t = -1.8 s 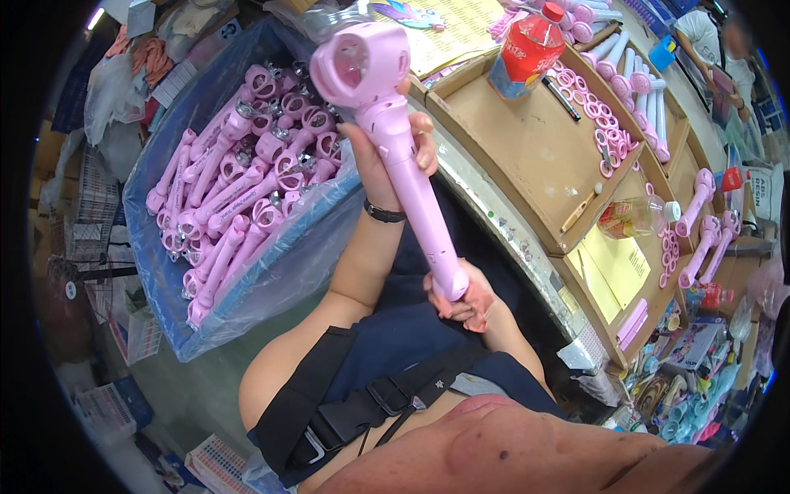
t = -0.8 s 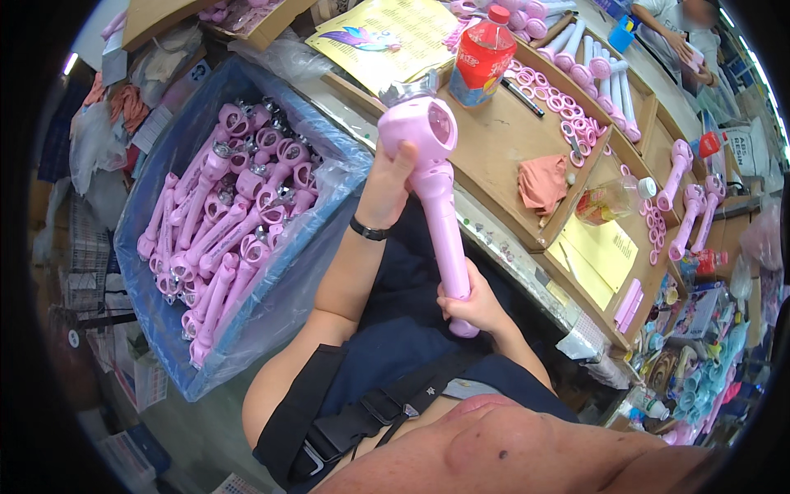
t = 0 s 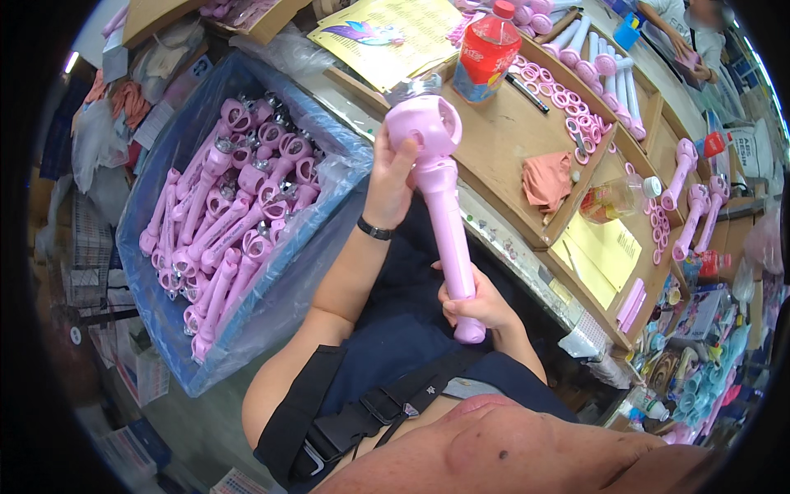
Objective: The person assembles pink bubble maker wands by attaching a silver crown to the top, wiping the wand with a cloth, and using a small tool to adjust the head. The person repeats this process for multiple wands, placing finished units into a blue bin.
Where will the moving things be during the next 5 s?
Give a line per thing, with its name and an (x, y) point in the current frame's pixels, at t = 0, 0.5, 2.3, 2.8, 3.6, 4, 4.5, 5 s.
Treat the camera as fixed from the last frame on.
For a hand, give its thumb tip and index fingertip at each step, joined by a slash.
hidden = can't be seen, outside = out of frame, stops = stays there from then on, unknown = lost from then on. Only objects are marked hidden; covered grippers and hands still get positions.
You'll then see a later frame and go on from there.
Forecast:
pink bubble wand with silver crown: (439, 198) (412, 179) (459, 215) (461, 217) (413, 191) (428, 192) (436, 196) (438, 200)
small thin metal tool: (571, 259) (571, 259) (487, 225) (484, 228) (465, 197) (469, 191) (473, 200) (490, 209)
left hand: (409, 136)/(410, 115) (373, 134)/(429, 138) (467, 181)/(469, 168) (474, 193)/(467, 164) (379, 135)/(462, 147) (377, 144)/(459, 153) (386, 166)/(457, 173) (420, 145)/(467, 164)
right hand: (447, 308)/(436, 265) (579, 253)/(583, 249) (502, 231)/(492, 238) (494, 229)/(492, 250) (472, 217)/(488, 210) (483, 218)/(489, 206) (479, 214)/(489, 214) (483, 212)/(488, 208)

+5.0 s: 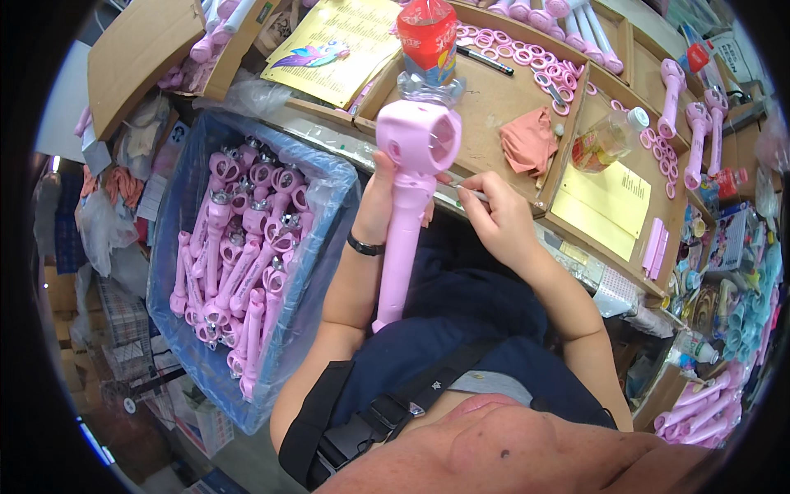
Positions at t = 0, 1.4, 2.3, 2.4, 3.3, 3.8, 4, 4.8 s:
small thin metal tool: (469, 191) (458, 183) (479, 191) (464, 184) (459, 195) (453, 187) (445, 186) (457, 194)
left hand: (373, 152)/(434, 153) (408, 165)/(417, 154) (413, 173)/(421, 154) (398, 168)/(427, 159) (386, 172)/(420, 162) (368, 154)/(427, 163) (369, 156)/(431, 170) (380, 180)/(420, 162)
right hand: (462, 196)/(467, 190) (467, 191)/(474, 182) (478, 186)/(477, 183) (476, 197)/(477, 184) (471, 202)/(472, 198) (469, 199)/(472, 190) (462, 197)/(463, 187) (466, 204)/(467, 198)

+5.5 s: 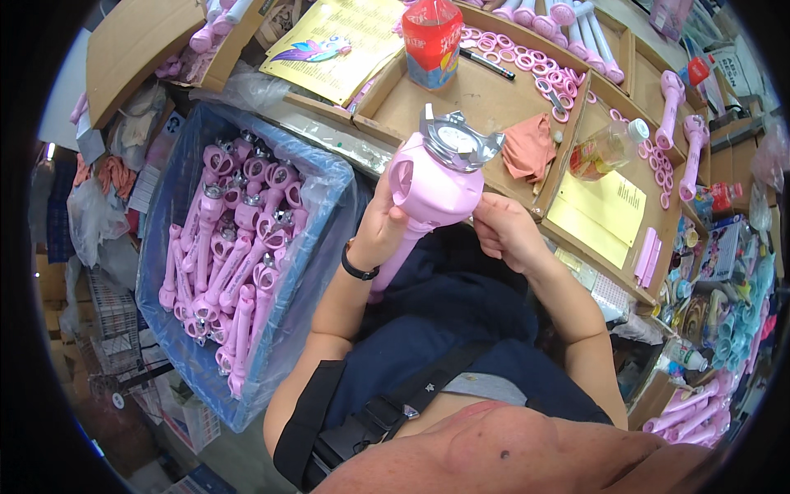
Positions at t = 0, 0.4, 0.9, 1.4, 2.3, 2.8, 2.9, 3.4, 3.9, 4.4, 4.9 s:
pink bubble wand with silver crown: (425, 207) (424, 211) (446, 240) (444, 239) (407, 159) (414, 167) (409, 166) (417, 168) (401, 184) (404, 185) (401, 176)
small thin metal tool: (467, 211) (473, 219) hidden hidden (467, 249) (490, 127) (476, 176) (469, 257) (451, 263) (432, 168) (445, 175)
left hand: (396, 213)/(403, 154) (390, 222)/(393, 159) (399, 275)/(419, 182) (396, 265)/(424, 186) (422, 179)/(406, 146) (429, 188)/(422, 151) (419, 181)/(418, 151) (427, 179)/(426, 146) (332, 152)/(411, 121) (344, 157)/(417, 128) (409, 192)/(382, 125)
right hand: (461, 218)/(463, 210) (464, 219)/(465, 213) (470, 248)/(463, 264) (468, 261)/(461, 275) (423, 266)/(454, 242) (455, 121)/(468, 123) (440, 179)/(456, 174) (423, 273)/(452, 258) (435, 269)/(443, 260) (455, 180)/(458, 169) (455, 174)/(446, 191)

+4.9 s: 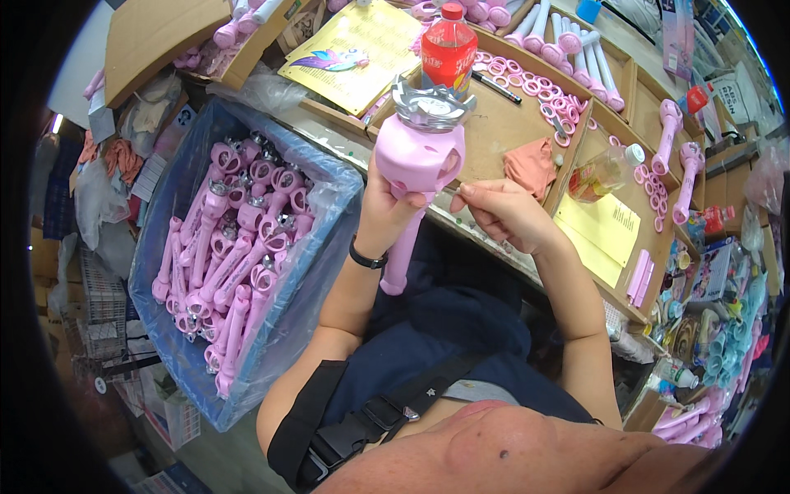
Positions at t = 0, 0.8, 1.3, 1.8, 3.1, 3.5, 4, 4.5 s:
pink bubble wand with silver crown: (413, 185) (418, 195) (418, 205) (426, 196) (416, 208) stops
small thin metal tool: (453, 189) (454, 198) (451, 200) (459, 210) (452, 217) stops
left hand: (421, 200)/(397, 137) (433, 201)/(409, 144) (429, 194)/(415, 160) (443, 211)/(410, 145) (435, 211)/(410, 171) (435, 206)/(411, 170) (435, 212)/(413, 177) (441, 216)/(410, 174)
right hand: (463, 188)/(453, 205) (460, 212)/(462, 203) (463, 213)/(467, 203) (462, 209)/(454, 228) (457, 220)/(458, 213) (456, 221)/(462, 214) (455, 219)/(458, 211) (461, 214)/(453, 212)

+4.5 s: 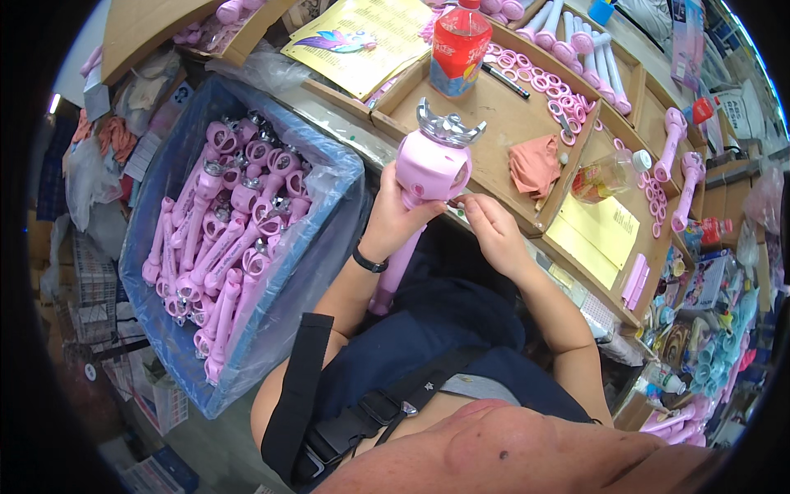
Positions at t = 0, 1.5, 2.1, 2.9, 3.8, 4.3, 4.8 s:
pink bubble wand with silver crown: (420, 200) (391, 194) (404, 167) (417, 173) (421, 185) (427, 183) (418, 191)
small thin metal tool: (456, 204) (418, 181) (454, 265) (458, 250) (465, 272) (465, 264) (465, 273)
left hand: (445, 207)/(414, 162) (417, 208)/(384, 170) (426, 190)/(424, 141) (407, 172)/(440, 152) (384, 180)/(434, 139) (440, 205)/(446, 173) (354, 164)/(432, 141)
right hand: (465, 206)/(457, 203) (437, 192)/(438, 181) (409, 279)/(441, 264) (419, 268)/(447, 250) (415, 281)/(447, 266) (416, 274)/(449, 263) (418, 285)/(447, 272)

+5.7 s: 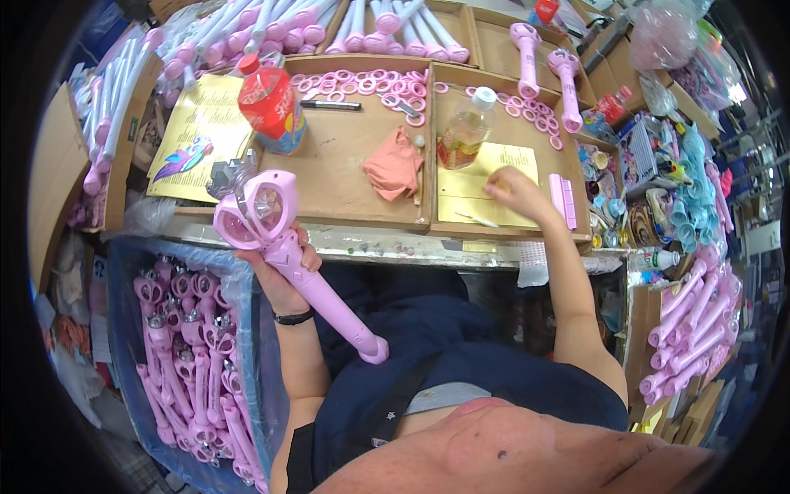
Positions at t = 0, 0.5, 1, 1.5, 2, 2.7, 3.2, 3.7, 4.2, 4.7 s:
pink bubble wand with silver crown: (288, 257) (285, 267) (282, 260) (294, 267) (299, 265) (293, 274) (288, 280) (290, 279) (285, 282) (257, 177)
clear sticker with black text: hidden hidden (553, 153) (534, 145) (511, 140) (373, 231) (364, 236) (367, 237) (357, 241) (302, 203)
left hand: (231, 256)/(291, 222) (224, 270)/(279, 226) (232, 318)/(232, 240) (258, 317)/(254, 245) (259, 314)/(257, 242) (260, 316)/(257, 245) (262, 320)/(253, 250) (263, 320)/(255, 250) (260, 334)/(242, 252) (252, 222)/(277, 190)
right hand: (487, 190)/(494, 188) (506, 152)/(502, 144) (558, 144)/(556, 138) (535, 132)/(535, 128) (527, 130)/(527, 130) (387, 219)/(392, 210) (379, 224)/(385, 218) (382, 225)/(387, 218) (395, 217)/(433, 165) (346, 254)/(353, 223)

